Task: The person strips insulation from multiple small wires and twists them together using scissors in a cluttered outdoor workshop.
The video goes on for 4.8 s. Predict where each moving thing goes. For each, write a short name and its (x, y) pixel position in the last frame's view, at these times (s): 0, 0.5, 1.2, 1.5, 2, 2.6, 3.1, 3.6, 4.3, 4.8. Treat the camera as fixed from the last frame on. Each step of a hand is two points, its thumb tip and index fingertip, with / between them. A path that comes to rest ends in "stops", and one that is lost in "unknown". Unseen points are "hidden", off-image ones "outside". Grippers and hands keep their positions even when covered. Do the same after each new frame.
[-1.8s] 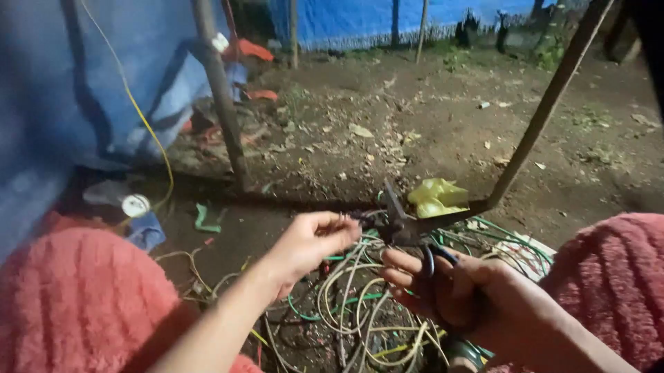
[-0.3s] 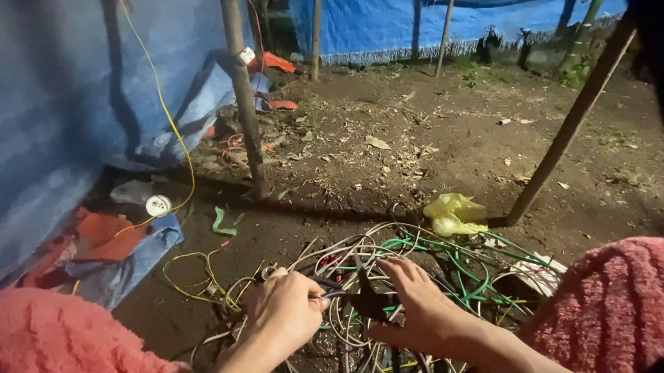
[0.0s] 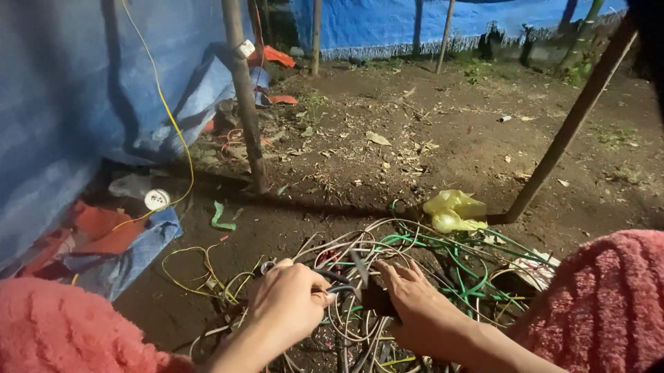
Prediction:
large black scissors: (373, 296) (375, 311) (407, 267) (408, 269) (394, 287) (394, 274) (384, 251) (389, 255) (393, 279) (393, 276)
grey cable with colored inner wires: (332, 290) (304, 276) (214, 245) (224, 252) (228, 262) (285, 244) (325, 250) (358, 263) (358, 285) (370, 285)
left hand: (329, 297)/(326, 297) (312, 278)/(313, 242) (198, 200)/(216, 199) (224, 215)/(245, 219) (235, 226)/(249, 212) (292, 241)/(299, 224) (329, 250)/(333, 235) (358, 276)/(365, 258) (356, 282)/(359, 281) (349, 306)/(380, 306)
right hand: (398, 324)/(380, 262) (397, 335)/(379, 333) (413, 295)/(383, 278) (414, 286)/(389, 281) (404, 305)/(372, 301) (395, 247)/(385, 280) (393, 258)/(374, 275) (382, 274)/(397, 284) (382, 291)/(391, 304) (398, 283)/(382, 285)

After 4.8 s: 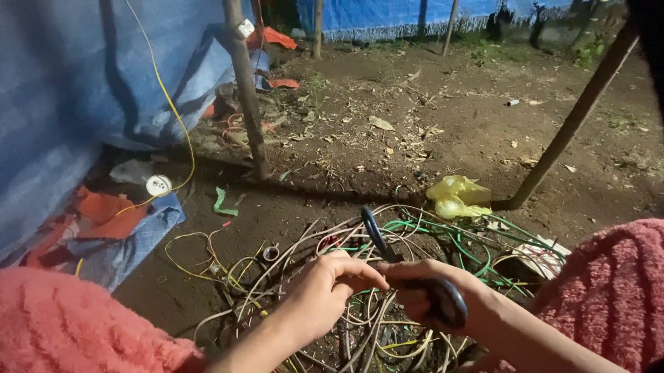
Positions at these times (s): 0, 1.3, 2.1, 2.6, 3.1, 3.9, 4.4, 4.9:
large black scissors: (395, 262) (402, 250) (403, 218) (376, 221) (393, 221) (392, 220) (400, 215) (405, 219)
grey cable with colored inner wires: (371, 271) (374, 265) (339, 215) (349, 189) (366, 189) (366, 185) (374, 191) (378, 191)
left hand: (350, 292)/(381, 293) (371, 272)/(363, 279) (340, 213)/(350, 206) (339, 203)/(361, 199) (356, 190)/(385, 175) (354, 202)/(364, 189) (364, 199)/(373, 190) (366, 203)/(369, 186)
right hand: (401, 270)/(384, 272) (391, 257)/(395, 271) (381, 231)/(378, 226) (379, 223)/(369, 177) (399, 228)/(398, 163) (395, 226)/(383, 163) (400, 229)/(391, 171) (412, 228)/(403, 167)

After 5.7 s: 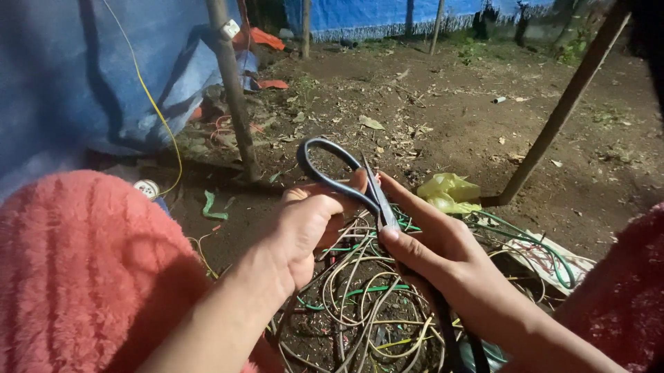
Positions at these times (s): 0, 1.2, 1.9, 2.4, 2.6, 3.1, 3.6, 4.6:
large black scissors: (387, 220) (385, 220) (392, 219) (387, 218) (387, 219) (390, 219) (418, 206) (415, 207)
grey cable with colored inner wires: (365, 190) (361, 193) (367, 189) (365, 190) (364, 192) (363, 193) (369, 213) (368, 220)
left hand: (354, 200)/(361, 187) (353, 194)/(357, 199) (343, 207)/(342, 184) (351, 197)/(362, 187) (354, 199)/(362, 187) (341, 207)/(348, 190) (358, 226)/(364, 196) (353, 239)/(365, 200)
right hand: (384, 232)/(374, 173) (386, 233)/(375, 181) (398, 227)/(384, 168) (390, 230)/(377, 170) (389, 231)/(374, 171) (395, 226)/(379, 175) (414, 200)/(394, 227) (410, 210)/(390, 219)

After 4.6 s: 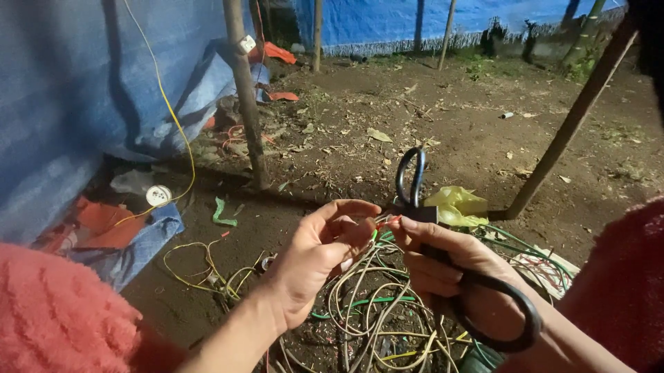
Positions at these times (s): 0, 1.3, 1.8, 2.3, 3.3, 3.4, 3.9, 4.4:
large black scissors: (420, 219) (412, 231) (408, 229) (408, 229) (405, 223) (404, 220) (409, 220) (411, 220)
grey cable with colored inner wires: (376, 230) (373, 245) (359, 241) (364, 243) (372, 241) (372, 241) (375, 234) (378, 231)
left hand: (360, 248)/(373, 211) (372, 236)/(372, 239) (396, 244)/(377, 208) (365, 208)/(356, 194) (360, 237)/(359, 217) (357, 230)/(360, 218) (350, 213)/(359, 200) (377, 228)/(373, 224)
right hand: (416, 222)/(397, 230) (397, 250)/(397, 259) (406, 243)/(399, 257) (394, 246)/(381, 249) (386, 245)/(393, 256) (385, 243)/(398, 256) (399, 235)/(392, 245) (397, 234)/(390, 240)

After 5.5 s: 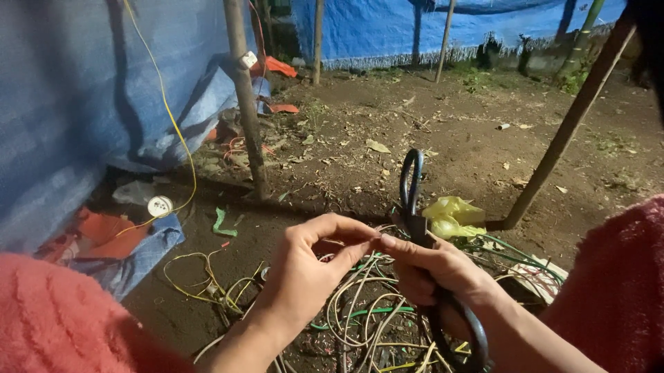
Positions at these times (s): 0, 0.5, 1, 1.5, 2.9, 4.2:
large black scissors: (416, 230) (411, 235) (409, 233) (390, 237) (409, 231) (417, 231)
grey cable with colored inner wires: (373, 245) (368, 249) (355, 266) (350, 257) (353, 255) (368, 260)
left hand: (371, 248)/(376, 239) (368, 238)/(369, 211) (353, 248)/(351, 210) (357, 254)/(355, 242) (352, 222)/(353, 240) (372, 253)/(370, 276)
right hand: (390, 242)/(383, 257) (385, 249)/(387, 256) (386, 251)/(378, 230) (383, 273)/(388, 176) (387, 241)/(384, 245) (388, 247)/(392, 241)

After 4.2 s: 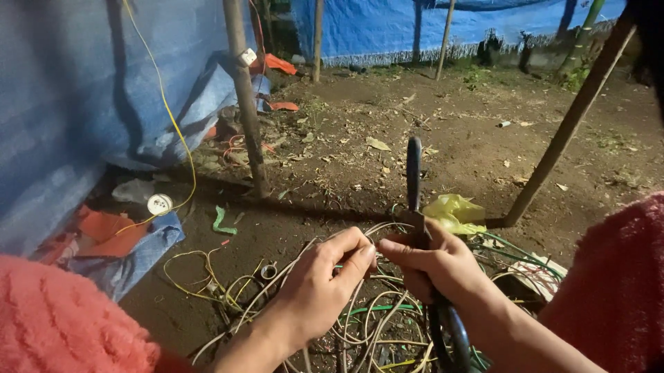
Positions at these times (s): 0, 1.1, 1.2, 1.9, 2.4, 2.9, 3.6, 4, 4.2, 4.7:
large black scissors: (417, 230) (421, 227) (413, 231) (366, 246) (366, 242) (365, 236) (401, 233) (402, 238) (393, 246) (354, 233)
grey cable with colored inner wires: (368, 259) (340, 226) (330, 218) (335, 229) (337, 227) (338, 222) (329, 217) (330, 218) (330, 220) (331, 234)
left hand: (372, 252)/(370, 275) (350, 226)/(355, 244) (334, 215)/(341, 242) (334, 222)/(346, 229) (331, 224)/(340, 224) (335, 218)/(353, 234) (332, 230)/(347, 221) (325, 238)/(332, 218) (326, 250)/(340, 222) (358, 240)/(351, 256)
right hand: (388, 246)/(393, 240) (396, 237)/(400, 248) (403, 217)/(407, 257) (370, 253)/(344, 210) (373, 242)/(344, 209) (376, 241)/(344, 207) (416, 212)/(365, 214) (412, 208)/(364, 208) (401, 224)/(422, 278) (378, 248)/(340, 221)

